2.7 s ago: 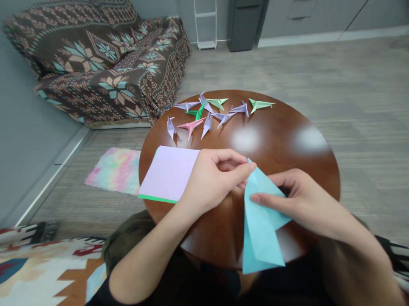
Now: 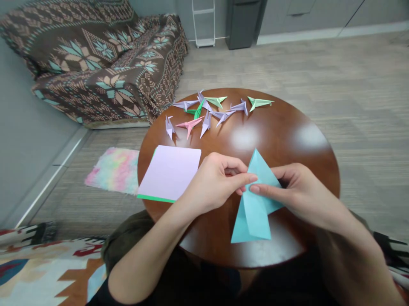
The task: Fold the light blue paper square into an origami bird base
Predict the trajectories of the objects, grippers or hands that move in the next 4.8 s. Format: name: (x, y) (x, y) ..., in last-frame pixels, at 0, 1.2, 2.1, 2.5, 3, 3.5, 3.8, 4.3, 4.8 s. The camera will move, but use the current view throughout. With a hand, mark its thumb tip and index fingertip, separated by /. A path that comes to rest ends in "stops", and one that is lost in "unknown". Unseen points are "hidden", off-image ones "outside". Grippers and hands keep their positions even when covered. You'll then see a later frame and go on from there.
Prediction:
light blue origami paper: (256, 202) (251, 205) (246, 214) (245, 208) (249, 212) (245, 210) (246, 216) (251, 196) (241, 200)
left hand: (268, 182)/(254, 187) (268, 176)/(256, 180) (245, 149)/(240, 156) (263, 174)/(254, 178) (268, 172)/(255, 176) (268, 169)/(253, 174) (269, 172)/(250, 175) (272, 177)/(252, 172) (258, 189)/(250, 188)
right hand: (247, 194)/(244, 193) (245, 195)/(251, 200) (237, 203)/(252, 211) (237, 198)/(246, 205) (238, 189)/(245, 200) (238, 186)/(247, 194) (237, 189)/(243, 199) (249, 171)/(253, 180) (253, 171)/(256, 180)

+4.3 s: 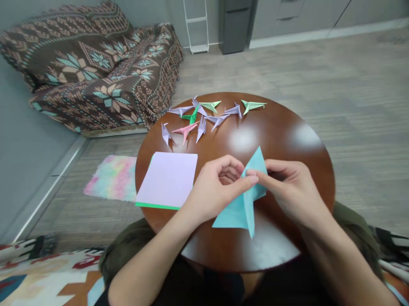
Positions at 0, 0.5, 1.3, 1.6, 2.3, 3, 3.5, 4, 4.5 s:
light blue origami paper: (247, 199) (238, 204) (236, 204) (239, 199) (238, 203) (240, 204) (241, 201) (242, 206) (242, 206)
left hand: (266, 180)/(246, 175) (253, 191)/(245, 191) (250, 197)/(239, 190) (249, 193)/(243, 191) (247, 195)/(255, 193) (252, 190)/(247, 191) (257, 178)/(247, 182) (244, 168)/(239, 172) (253, 177)/(242, 179)
right hand: (243, 174)/(249, 183) (247, 175)/(251, 183) (276, 152)/(272, 156) (244, 185)/(247, 186) (245, 182)/(252, 188) (260, 160)/(258, 169) (238, 194)/(243, 198) (237, 198)/(246, 203) (237, 193)/(235, 193)

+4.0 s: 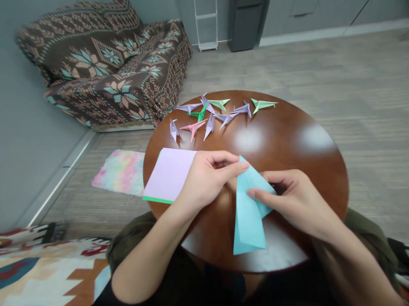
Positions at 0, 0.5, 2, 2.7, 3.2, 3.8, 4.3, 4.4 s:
light blue origami paper: (251, 205) (251, 205) (255, 217) (276, 242) (278, 238) (267, 230) (253, 205) (251, 205)
left hand: (255, 167)/(249, 171) (264, 176)/(252, 178) (259, 177)/(246, 175) (242, 202)/(243, 206) (226, 183)/(222, 187) (251, 188)/(246, 189) (259, 187)/(240, 194) (258, 186)/(239, 194)
right hand: (246, 197)/(254, 203) (246, 192)/(243, 192) (244, 198)/(255, 200) (248, 205)/(254, 212) (248, 204)/(254, 211) (250, 195)/(255, 200) (253, 190)/(254, 195) (252, 192)/(253, 196)

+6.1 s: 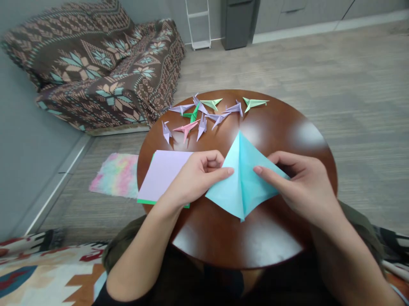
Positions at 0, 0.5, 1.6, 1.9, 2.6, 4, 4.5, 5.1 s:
light blue origami paper: (243, 178) (243, 167) (246, 177) (249, 181) (250, 189) (254, 193) stops
left hand: (240, 175)/(221, 175) (231, 156)/(249, 153) (233, 154)/(232, 156) (241, 163)/(235, 160) (236, 163)/(230, 161) (248, 180)/(240, 180) (253, 187)/(250, 182) (240, 170)/(238, 173)
right hand: (253, 168)/(262, 179) (247, 181)/(239, 185) (260, 170)/(268, 178) (253, 180)/(255, 176) (252, 184)/(251, 197) (252, 184)/(254, 200) (251, 184)/(250, 197) (251, 184)/(252, 200)

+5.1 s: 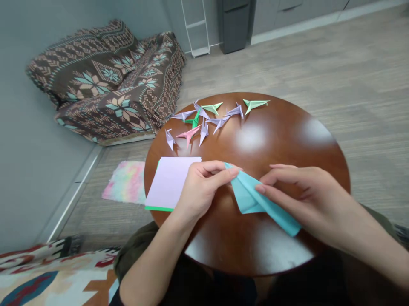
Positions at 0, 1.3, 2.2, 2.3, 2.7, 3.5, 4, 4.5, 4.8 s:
light blue origami paper: (259, 197) (259, 196) (261, 197) (261, 197) (257, 193) (240, 200) (236, 195) stops
left hand: (242, 173)/(241, 176) (241, 174)/(237, 177) (254, 183)/(248, 183) (253, 183)/(248, 182) (251, 180)/(243, 180) (243, 168)/(238, 172) (233, 162)/(231, 169) stops
right hand: (254, 187)/(257, 204) (256, 187)/(259, 203) (258, 186)/(261, 200) (258, 185)/(261, 200) (253, 184)/(257, 198) (233, 191)/(236, 194) (235, 189)/(237, 197) (238, 188)/(238, 200) (239, 187)/(240, 201)

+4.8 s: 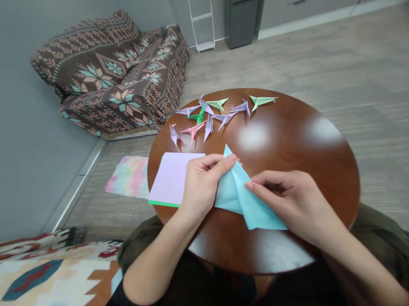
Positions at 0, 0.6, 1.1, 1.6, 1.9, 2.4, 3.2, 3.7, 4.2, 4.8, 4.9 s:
light blue origami paper: (243, 195) (246, 199) (252, 197) (255, 204) (257, 202) (259, 212) (260, 219) (264, 232) (267, 227) (268, 226) (267, 221)
left hand: (240, 158)/(239, 166) (242, 166)/(236, 167) (253, 185)/(252, 180) (255, 196)/(254, 185) (255, 199)/(255, 190) (246, 201)/(240, 198) (244, 207)/(237, 206) (227, 189)/(227, 188) (239, 188)/(236, 181) (224, 167)/(223, 171) (233, 173)/(230, 173)
right hand: (245, 185)/(246, 199) (246, 188)/(247, 203) (249, 188)/(252, 202) (249, 193)/(254, 206) (251, 191)/(258, 203) (249, 197)/(258, 207) (249, 210)/(267, 215) (249, 222)/(268, 228) (252, 217)/(272, 223) (252, 214)/(271, 223) (252, 210)/(269, 219)

